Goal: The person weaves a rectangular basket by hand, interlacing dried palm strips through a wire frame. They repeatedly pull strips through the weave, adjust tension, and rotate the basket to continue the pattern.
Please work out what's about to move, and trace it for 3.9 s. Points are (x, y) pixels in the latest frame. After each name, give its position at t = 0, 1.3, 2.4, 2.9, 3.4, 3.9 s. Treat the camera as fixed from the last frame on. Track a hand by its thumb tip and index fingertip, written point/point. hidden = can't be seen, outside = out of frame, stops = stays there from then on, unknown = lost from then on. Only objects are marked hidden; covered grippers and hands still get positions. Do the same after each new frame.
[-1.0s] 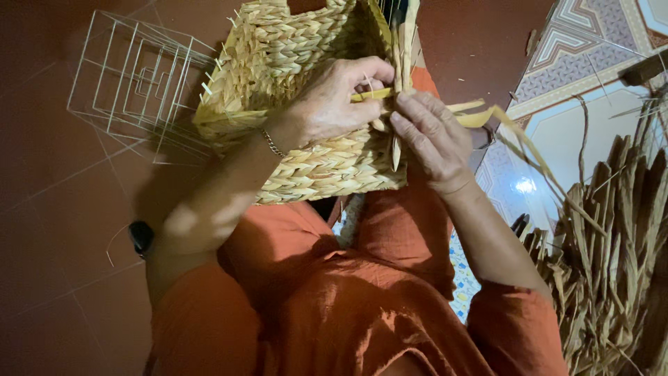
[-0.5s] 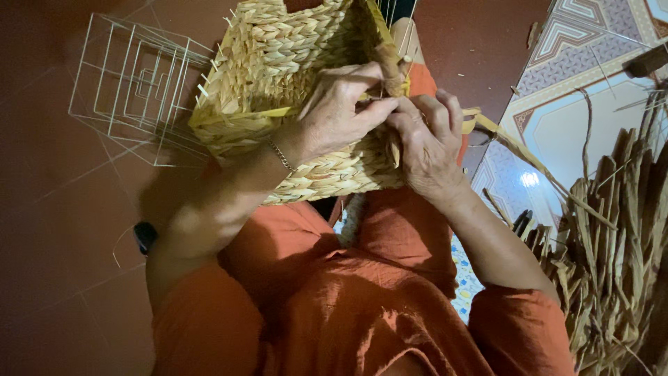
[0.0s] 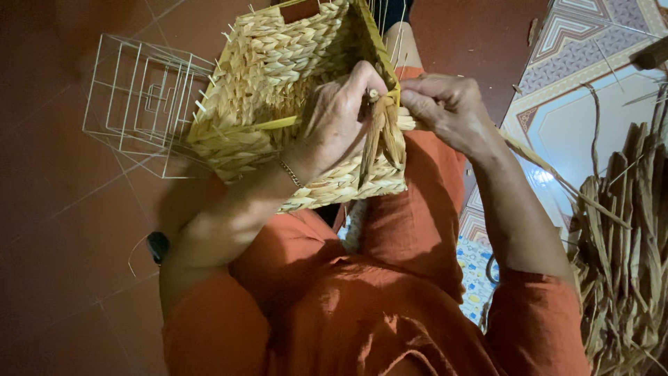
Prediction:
woven rectangular basket: (297, 108) (295, 120) (298, 114) (298, 114) (299, 113) (276, 140)
bunch of dried palm weaving strips: (388, 120) (411, 103) (434, 116) (427, 120) (421, 112) (375, 94)
left hand: (394, 110)/(376, 91) (365, 107)/(402, 85) (386, 103)/(385, 104) (386, 104)/(379, 109) (402, 103)/(386, 101) (274, 99)/(260, 113)
right hand: (407, 98)/(398, 88) (442, 41)/(438, 54) (517, 113)/(506, 110) (418, 148)/(416, 123) (400, 87)/(408, 89) (417, 56)/(404, 72)

